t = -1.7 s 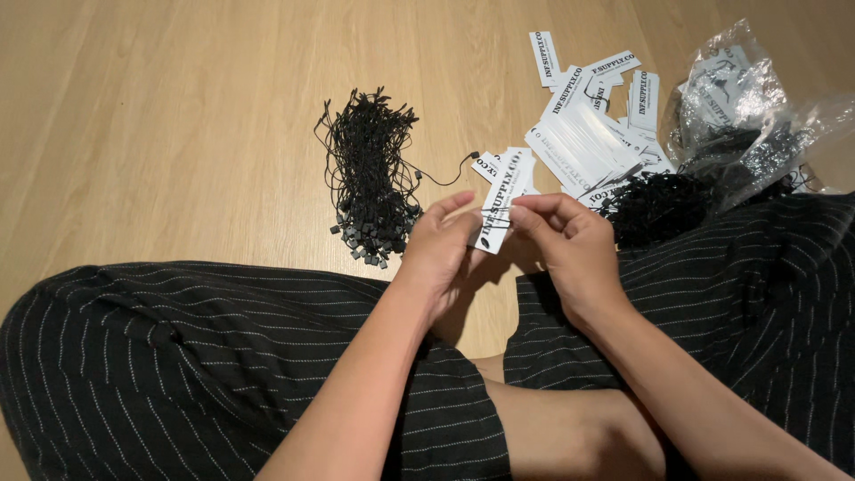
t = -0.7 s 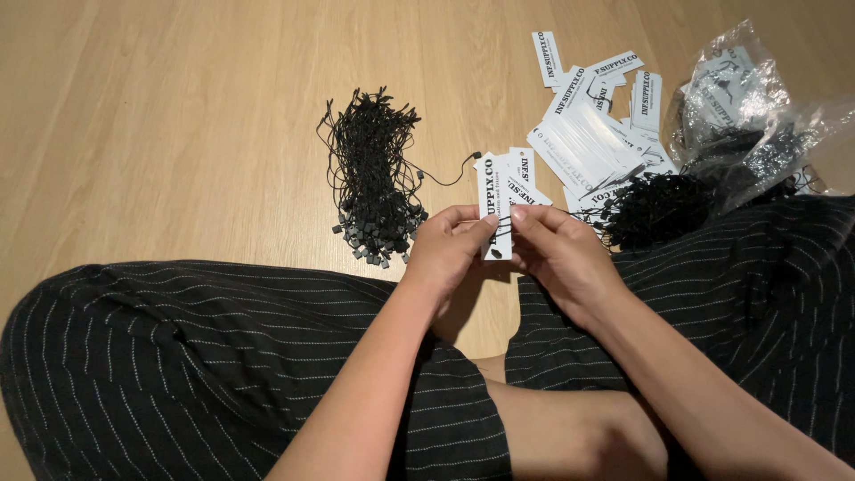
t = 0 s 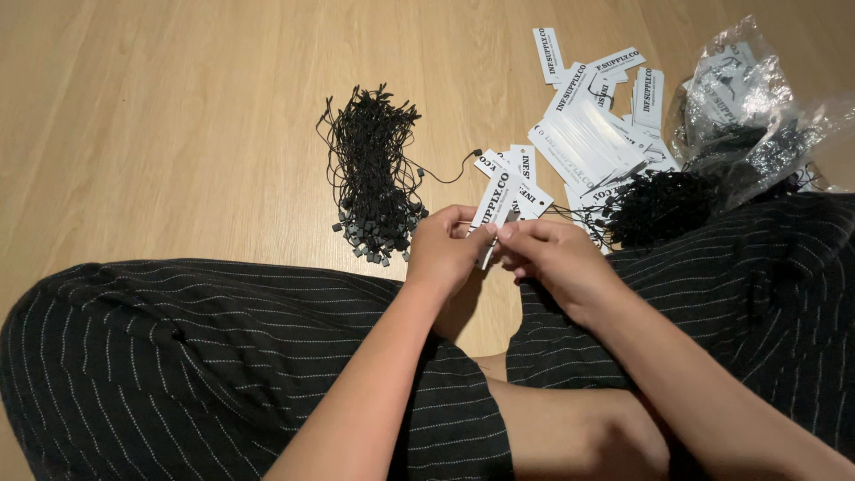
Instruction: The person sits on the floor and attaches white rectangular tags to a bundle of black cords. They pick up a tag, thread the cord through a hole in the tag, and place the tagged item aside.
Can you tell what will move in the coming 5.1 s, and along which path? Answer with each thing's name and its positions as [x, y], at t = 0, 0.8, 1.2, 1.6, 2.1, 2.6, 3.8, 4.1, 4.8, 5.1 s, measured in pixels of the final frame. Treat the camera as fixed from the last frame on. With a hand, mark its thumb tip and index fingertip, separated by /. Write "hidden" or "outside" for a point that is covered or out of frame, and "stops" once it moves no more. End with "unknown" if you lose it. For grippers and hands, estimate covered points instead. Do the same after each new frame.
white tag wrapped with black cord: [496, 214] [513, 154] [498, 85] [489, 83] stops
white printed tag: [526, 194] [526, 194] [526, 194] [526, 194] [526, 194] [490, 152] [516, 178] [483, 183] [420, 200] [516, 246]
black cord with plastic seal: [452, 179] [452, 179] [452, 179] [452, 179] [452, 179] [452, 179] hidden hidden [471, 249] [483, 236]
left hand: [494, 231]/[487, 221] [487, 208]/[472, 211] [477, 227]/[479, 219] [473, 221]/[480, 215] [470, 229]/[483, 224] [453, 210]/[466, 206] [489, 183]/[474, 202] [504, 223]/[493, 227] [417, 194]/[433, 201] [525, 233]/[540, 233]
right hand: [498, 234]/[498, 236] [525, 168]/[528, 182] [509, 88]/[516, 102] [497, 91]/[527, 84] [530, 69]/[542, 76] [471, 194]/[472, 189] [511, 207]/[501, 202] [504, 196]/[482, 224] [526, 183]/[496, 204] [564, 175]/[537, 186]

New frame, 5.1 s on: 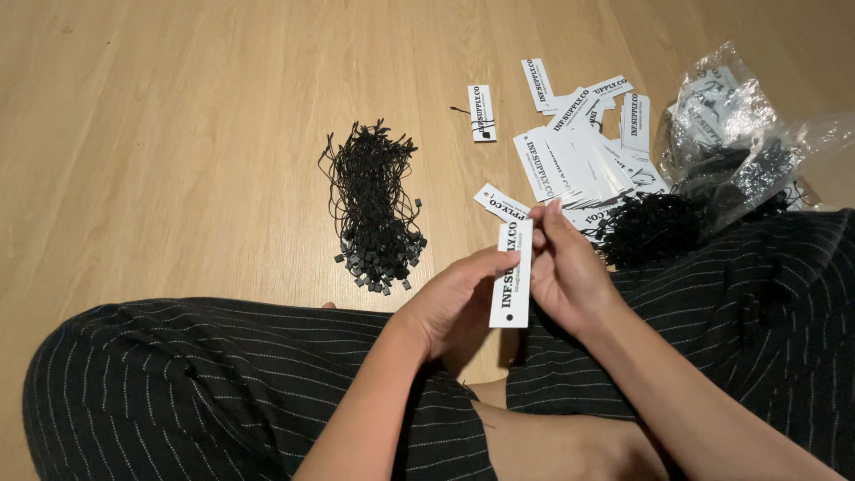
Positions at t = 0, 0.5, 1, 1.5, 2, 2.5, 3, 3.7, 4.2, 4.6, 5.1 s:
white printed tag: [512, 274] [467, 238] [433, 226] [482, 250] [475, 246] [479, 252] [513, 294] [416, 226] [419, 229] [455, 228] [457, 231]
black cord with plastic seal: [481, 263] [500, 241] [462, 255] hidden hidden hidden hidden [471, 229] [486, 220] [522, 263] [510, 282]
left hand: [519, 262]/[535, 259] [472, 226]/[478, 236] [436, 214]/[449, 219] [487, 235]/[492, 247] [478, 232]/[483, 245] [481, 236]/[488, 241] [518, 279]/[523, 281] [412, 219]/[423, 222] [416, 227]/[422, 229] [454, 230]/[452, 225] [460, 231]/[443, 228]
right hand: [556, 202]/[530, 214] [584, 209]/[556, 216] [468, 254]/[465, 263] [470, 255]/[450, 249] [473, 263]/[470, 264] [493, 238]/[474, 243] [536, 213]/[514, 213] [506, 229]/[495, 230] [566, 195]/[556, 217] [554, 203]/[538, 217] [497, 229]/[490, 239]

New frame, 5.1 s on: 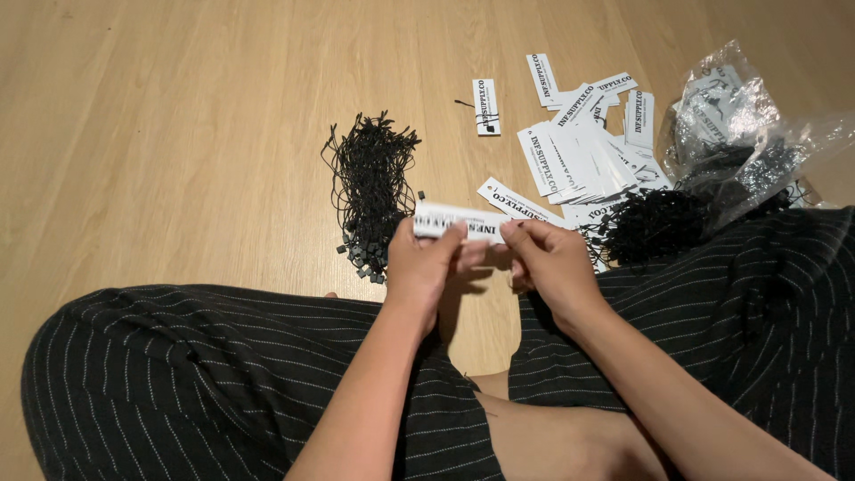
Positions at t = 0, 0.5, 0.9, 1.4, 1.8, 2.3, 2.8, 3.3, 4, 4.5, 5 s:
white printed tag: [461, 224] [483, 234] [490, 243] [501, 248] [486, 257] [479, 266] [466, 242] [496, 283] [440, 300] [484, 333] [499, 303]
black cord with plastic seal: [513, 277] [510, 270] hidden hidden hidden hidden [456, 217] hidden hidden [468, 256] [495, 241]
left hand: [465, 224]/[447, 221] [490, 242]/[475, 219] [491, 252]/[488, 243] [499, 253]/[498, 258] [476, 254]/[480, 255] [475, 252]/[468, 260] [392, 214]/[403, 216] [477, 216]/[475, 221] [406, 192]/[410, 173] [467, 224]/[475, 208] [494, 282]/[493, 221]
right hand: [502, 223]/[494, 233] [514, 225]/[502, 242] [501, 259]/[496, 267] [504, 260]/[501, 274] [505, 261]/[489, 260] [495, 267]/[485, 261] [500, 238]/[486, 232] [506, 209]/[475, 211] [440, 323]/[440, 299] [469, 287]/[476, 302] [516, 225]/[501, 263]

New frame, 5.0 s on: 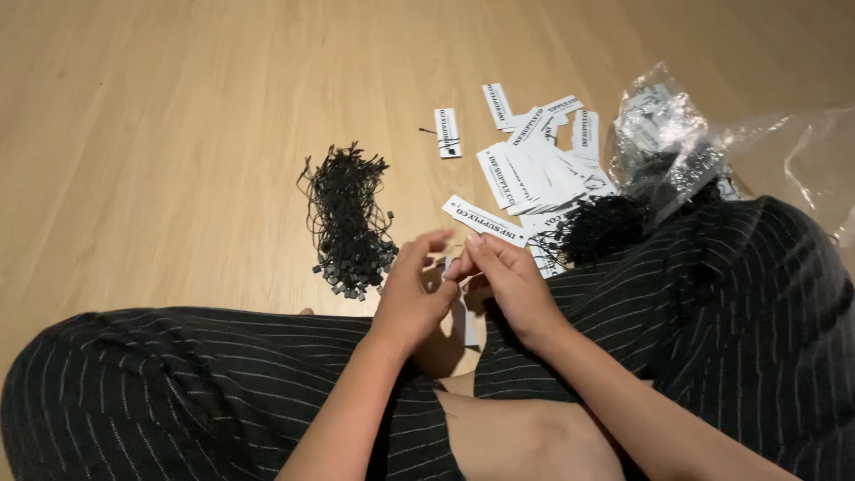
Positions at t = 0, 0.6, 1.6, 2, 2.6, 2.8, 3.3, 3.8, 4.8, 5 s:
white printed tag: [461, 307] [437, 296] [459, 269] [453, 256] [486, 253] [489, 232] [448, 257] [465, 293] [452, 250] [436, 268]
left hand: [456, 289]/[454, 232] [458, 262]/[460, 259] [427, 250]/[423, 244] [422, 244]/[416, 226] [454, 264]/[446, 257] [463, 262]/[453, 257] [428, 260]/[423, 256] [444, 274]/[442, 243] [427, 258]/[407, 243] [425, 270]/[423, 247]
right hand: [470, 233]/[459, 269] [520, 225]/[496, 230] [468, 246]/[467, 246] [499, 260]/[500, 234] [468, 264]/[462, 255] [470, 264]/[459, 263] [441, 286]/[434, 288] [458, 255]/[461, 256] [432, 288]/[429, 282] [435, 288]/[430, 285]

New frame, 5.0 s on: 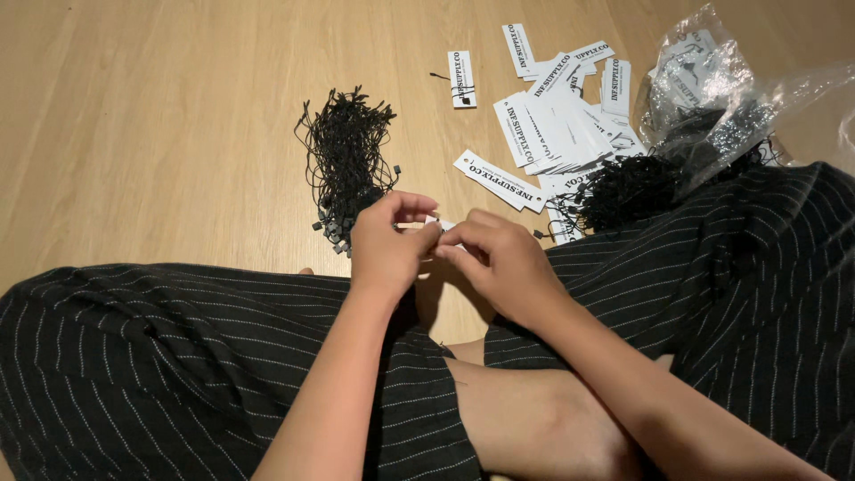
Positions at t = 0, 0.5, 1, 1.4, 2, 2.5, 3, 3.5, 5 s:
white printed tag: [445, 230] [480, 239] [486, 225] [487, 244] [481, 197] [475, 193] [469, 195] [467, 143] [455, 60]
black cord with plastic seal: hidden [467, 218] [477, 207] [464, 211] [448, 211] [447, 210] [442, 216] [459, 182] [459, 82]
left hand: [433, 232]/[431, 207] [466, 232]/[453, 197] [482, 216]/[472, 224] [467, 212]/[465, 216] [446, 206]/[446, 206] [446, 202]/[442, 201] [447, 204]/[439, 198] [455, 166]/[447, 172] [459, 113]/[445, 88]
right hand: [443, 251]/[438, 248] [481, 204]/[478, 207] [491, 197]/[488, 199] [477, 205]/[470, 216] [468, 223]/[465, 224] [457, 225]/[459, 230] [452, 225]/[450, 228] [481, 188]/[476, 202] [474, 89]/[481, 93]

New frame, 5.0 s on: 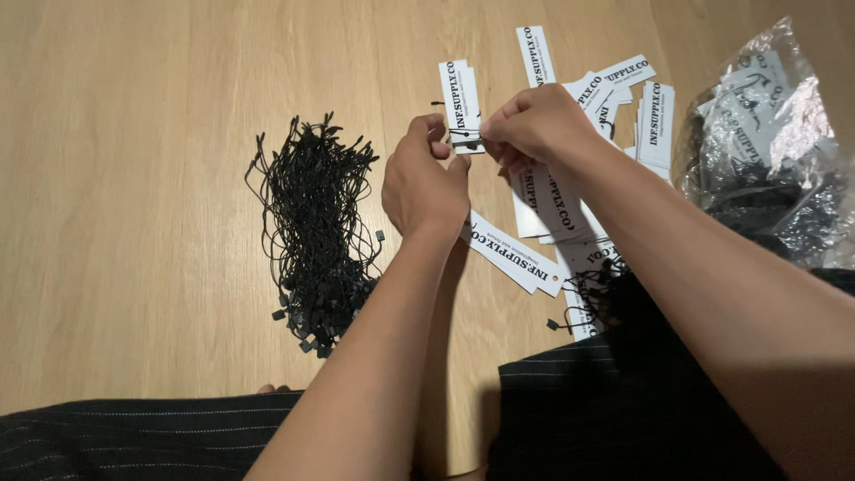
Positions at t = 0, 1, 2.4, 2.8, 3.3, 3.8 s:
white printed tag: [460, 106] [458, 125] stops
black cord with plastic seal: [465, 136] [466, 155] stops
white printed tag: [513, 251] [503, 282] [372, 321] [370, 321] [426, 336] [409, 315]
black cord with plastic seal: hidden hidden [391, 324] [419, 341] [467, 333] [449, 314]
left hand: [461, 161]/[443, 124] [495, 314]/[442, 252] [366, 342]/[375, 336] [364, 339]/[373, 331] [469, 346]/[458, 365] [458, 314]/[464, 315]
right hand: [481, 128]/[490, 136] [522, 291]/[515, 286] [405, 344]/[403, 339] [449, 375]/[459, 373] [490, 340]/[493, 342] [478, 372]/[454, 352]

